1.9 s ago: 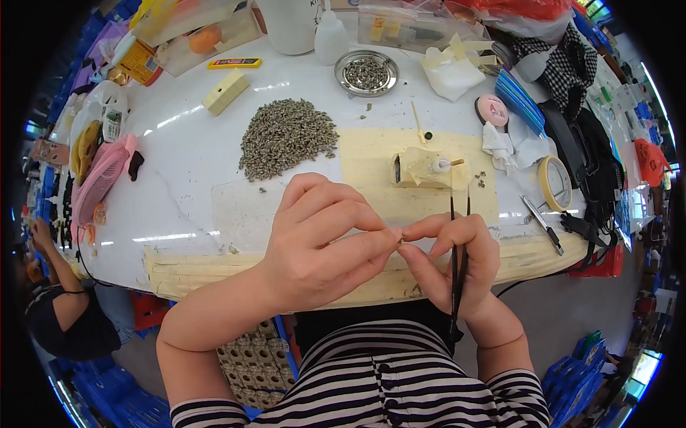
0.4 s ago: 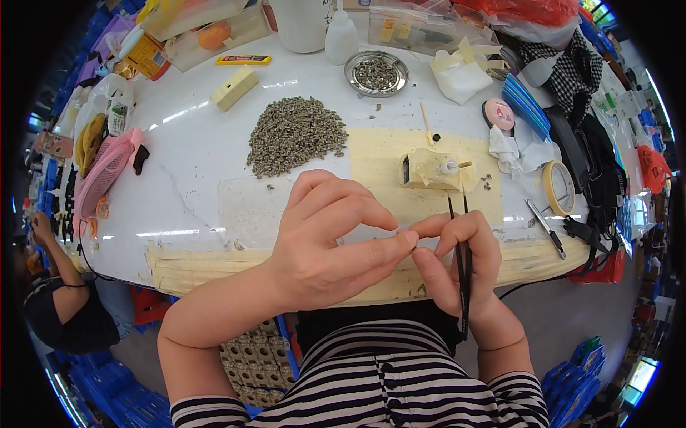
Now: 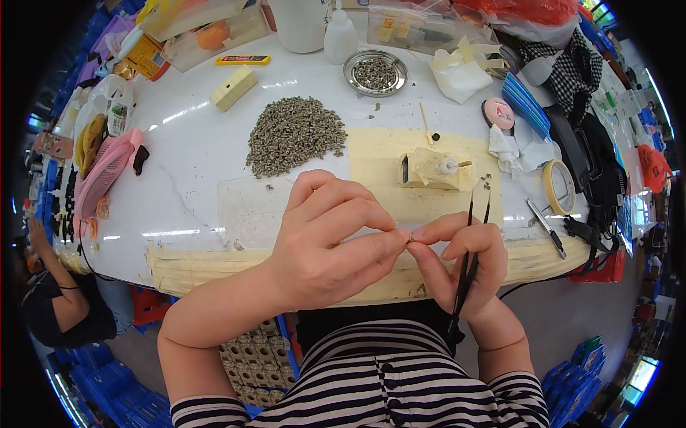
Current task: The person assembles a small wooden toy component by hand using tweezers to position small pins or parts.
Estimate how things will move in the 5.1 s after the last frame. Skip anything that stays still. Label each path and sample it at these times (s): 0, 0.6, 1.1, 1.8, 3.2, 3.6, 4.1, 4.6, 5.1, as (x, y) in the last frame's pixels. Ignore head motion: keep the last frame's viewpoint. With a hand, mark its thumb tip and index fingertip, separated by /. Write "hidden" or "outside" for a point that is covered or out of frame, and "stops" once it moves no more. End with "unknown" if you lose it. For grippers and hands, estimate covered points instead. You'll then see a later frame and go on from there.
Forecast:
black tweezers: (467, 267) (464, 268) (458, 279) (465, 278) (466, 266) (464, 276) (466, 271) (464, 266) (466, 273)
right hand: (408, 251)/(443, 252) (406, 252)/(436, 249) (400, 254)/(434, 266) (404, 256)/(436, 265) (412, 244)/(439, 245) (405, 255)/(438, 262) (405, 252)/(437, 254) (406, 254)/(436, 249) (403, 252)/(440, 256)

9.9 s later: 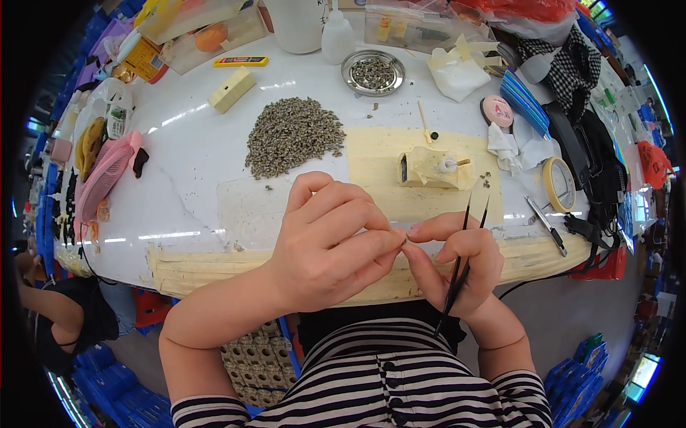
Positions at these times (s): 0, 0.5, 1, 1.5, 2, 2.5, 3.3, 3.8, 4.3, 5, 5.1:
right hand: (403, 246)/(435, 253) (408, 244)/(434, 251) (401, 251)/(437, 262) (406, 249)/(435, 253) (405, 249)/(439, 256) (403, 252)/(436, 264) (409, 246)/(435, 250) (407, 254)/(445, 257) (405, 249)/(438, 257) (401, 257)/(436, 267) (399, 255)/(436, 266)

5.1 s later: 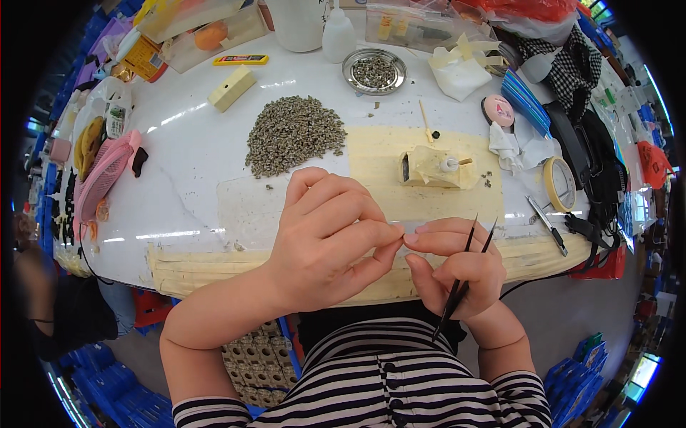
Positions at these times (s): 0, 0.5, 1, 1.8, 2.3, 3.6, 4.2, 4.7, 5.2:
black tweezers: (462, 280) (465, 269) (468, 265) (467, 262) (467, 271) (508, 255) (504, 213) (487, 249) (486, 250)
short wooden applicator stick: (464, 162) (464, 162) (464, 162) (464, 162) (464, 162) (464, 162) (465, 163) (436, 223) (435, 224)
left hand: (381, 238)/(394, 234) (385, 251)/(400, 241) (386, 250)/(407, 236) (388, 253)/(405, 236) (387, 240)/(397, 228) (386, 240)/(397, 228) stops
right hand: (401, 255)/(437, 266) (404, 250)/(440, 255) (413, 244)/(441, 248) (412, 250)/(442, 245) (410, 250)/(443, 256) (469, 212)/(484, 205) (474, 165)/(485, 157) (449, 223)/(452, 210) (459, 232)/(453, 211)

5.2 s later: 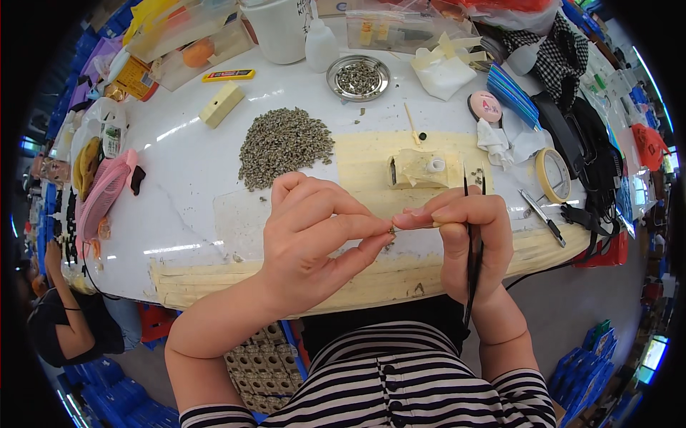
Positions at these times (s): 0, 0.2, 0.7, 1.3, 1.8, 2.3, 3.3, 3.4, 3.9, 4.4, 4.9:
black tweezers: (475, 248) (474, 248) (472, 249) (479, 207) (461, 255) (453, 274) (451, 274) (452, 271) (459, 272) (460, 264) (452, 273)
short wooden applicator stick: (421, 226) (421, 226) (420, 227) (451, 159) stops
right hand: (446, 232)/(441, 211) (445, 234)/(440, 211) (443, 230)/(441, 214) (456, 161)/(465, 150) (397, 243)/(414, 231) (395, 251)/(414, 252) (395, 255)/(420, 256) (394, 252)/(420, 248) (398, 261)/(427, 259) (399, 254)/(428, 248) (395, 253)/(422, 254)

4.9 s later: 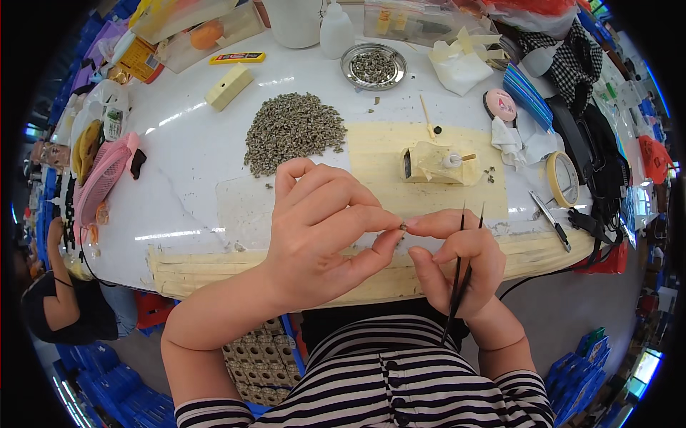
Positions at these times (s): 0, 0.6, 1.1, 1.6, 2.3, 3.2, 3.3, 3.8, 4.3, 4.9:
left hand: (380, 231)/(388, 225) (377, 231)/(387, 224) (382, 235)/(394, 229) (379, 231)/(390, 224) (379, 236)/(393, 230) (380, 234)/(391, 229) (380, 234)/(391, 227) (382, 241)/(396, 236) stops
right hand: (405, 249)/(435, 251) (405, 253)/(436, 262) (410, 247)/(438, 239) (405, 251)/(437, 257) (403, 255)/(437, 262) (400, 256)/(431, 266) (403, 251)/(436, 260) (407, 258)/(443, 264) (404, 248)/(436, 249) (410, 247)/(443, 244)

